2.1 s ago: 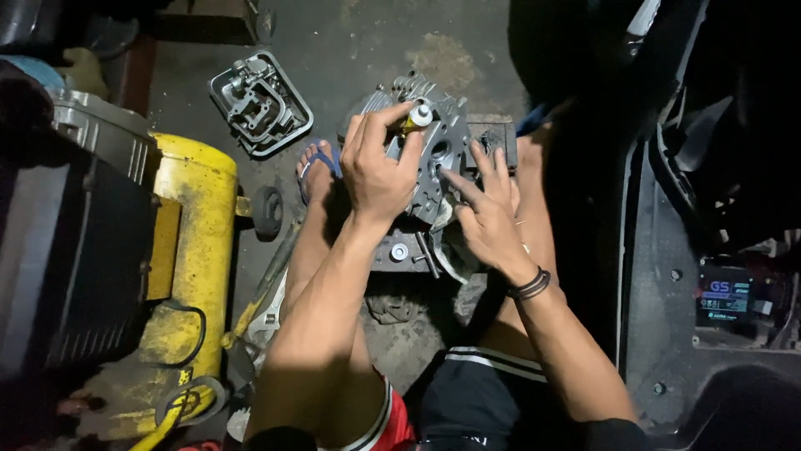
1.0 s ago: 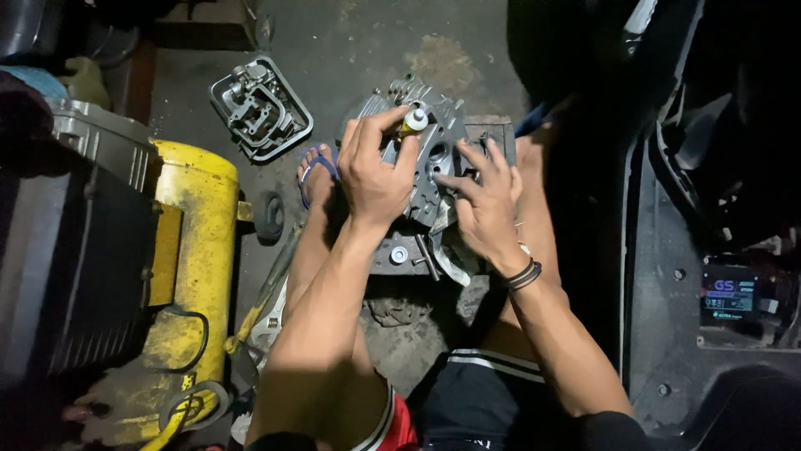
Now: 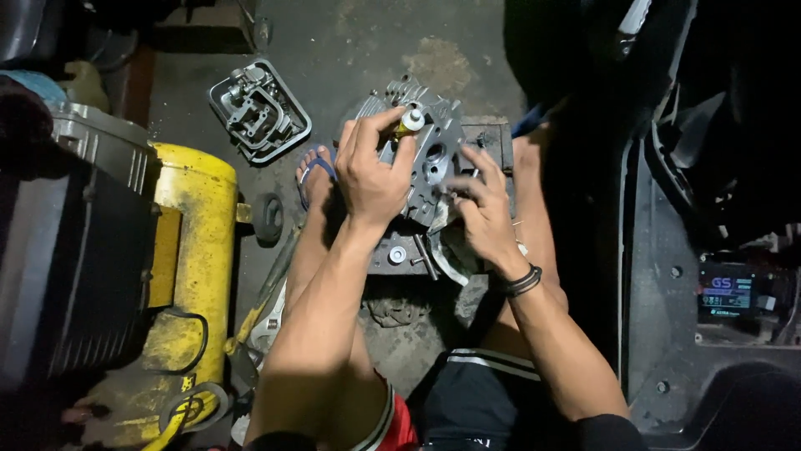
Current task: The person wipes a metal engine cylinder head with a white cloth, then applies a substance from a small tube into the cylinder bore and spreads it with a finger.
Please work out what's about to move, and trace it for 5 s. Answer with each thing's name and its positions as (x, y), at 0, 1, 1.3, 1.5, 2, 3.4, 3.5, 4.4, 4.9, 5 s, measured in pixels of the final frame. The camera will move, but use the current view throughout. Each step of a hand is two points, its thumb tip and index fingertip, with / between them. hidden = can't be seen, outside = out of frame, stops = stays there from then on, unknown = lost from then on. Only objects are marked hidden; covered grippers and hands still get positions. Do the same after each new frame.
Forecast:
right hand: (461, 203)/(440, 181) (469, 187)/(449, 156) (481, 201)/(452, 164) (472, 205)/(444, 164) (467, 201)/(442, 164) (461, 204)/(437, 184) (462, 206)/(438, 168) (452, 211)/(427, 172) (454, 199)/(439, 166) (449, 203)/(432, 170)

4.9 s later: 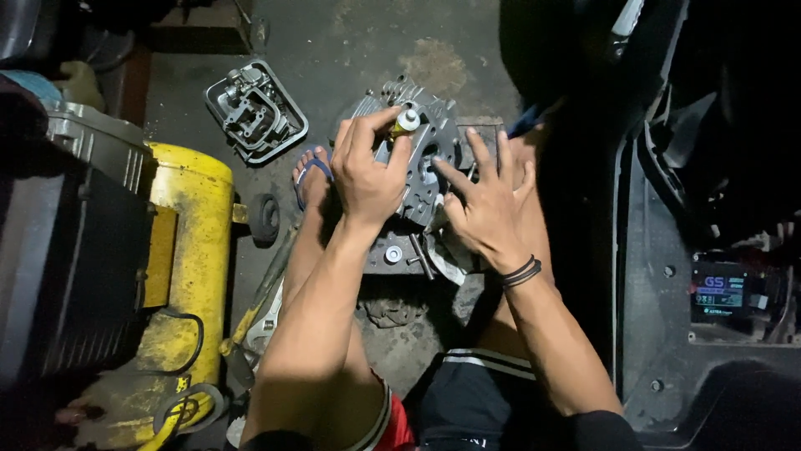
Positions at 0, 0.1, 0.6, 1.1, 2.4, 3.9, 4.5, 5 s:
small yellow tube with silver nozzle: (405, 124) (406, 122) (406, 126) (407, 126) (403, 125) (407, 122) (407, 120) (393, 112)
left hand: (404, 131)/(398, 112) (406, 130)/(400, 111) (404, 134)/(400, 116) (405, 133)/(402, 117) (401, 132)/(397, 113) (406, 130)/(402, 111) (405, 127)/(401, 112) (395, 127)/(385, 97)
right hand: (451, 197)/(436, 164) (446, 201)/(429, 167) (461, 196)/(444, 165) (465, 197)/(441, 173) (460, 209)/(435, 183) (459, 211)/(433, 180) (460, 218)/(430, 182) (444, 222)/(426, 182)

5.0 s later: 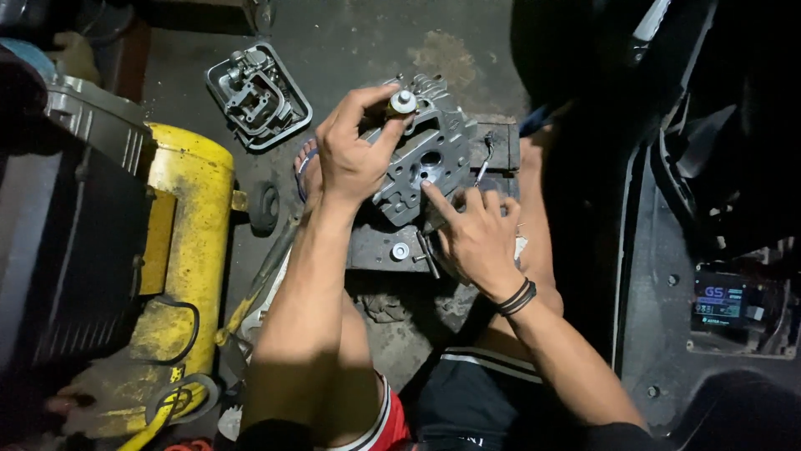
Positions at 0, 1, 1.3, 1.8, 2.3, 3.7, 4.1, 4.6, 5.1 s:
right hand: (444, 220)/(428, 179) (460, 208)/(443, 165) (460, 199)/(450, 164) (454, 223)/(427, 185) (455, 224)/(436, 177) (438, 232)/(425, 186) (441, 229)/(428, 186) (440, 232)/(424, 188) (457, 208)/(439, 170)

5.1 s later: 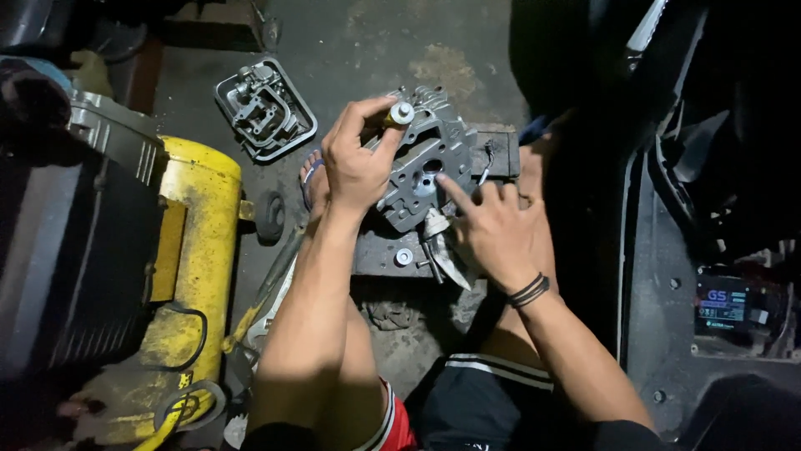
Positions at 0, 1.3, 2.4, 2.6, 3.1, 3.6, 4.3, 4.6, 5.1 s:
right hand: (461, 213)/(442, 176) (476, 221)/(434, 187) (433, 238)/(426, 193) (435, 239)/(428, 194) (432, 242)/(421, 197) (430, 232)/(421, 184) stops

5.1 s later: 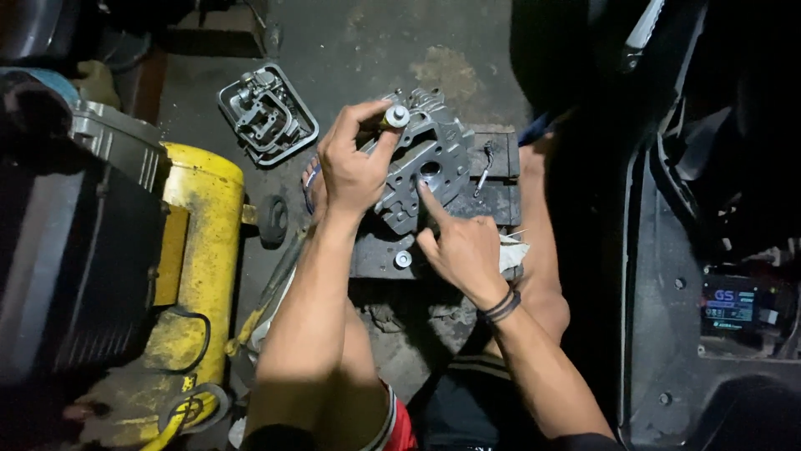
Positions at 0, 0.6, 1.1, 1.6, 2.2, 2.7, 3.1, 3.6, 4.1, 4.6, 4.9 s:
right hand: (431, 234)/(421, 186) (429, 232)/(420, 183) (431, 232)/(421, 181) (428, 232)/(421, 183) (429, 227)/(420, 179) (431, 227)/(426, 176) (435, 225)/(427, 174) (445, 230)/(432, 183) (447, 224)/(438, 176) (438, 236)/(425, 187) (437, 230)/(424, 180)

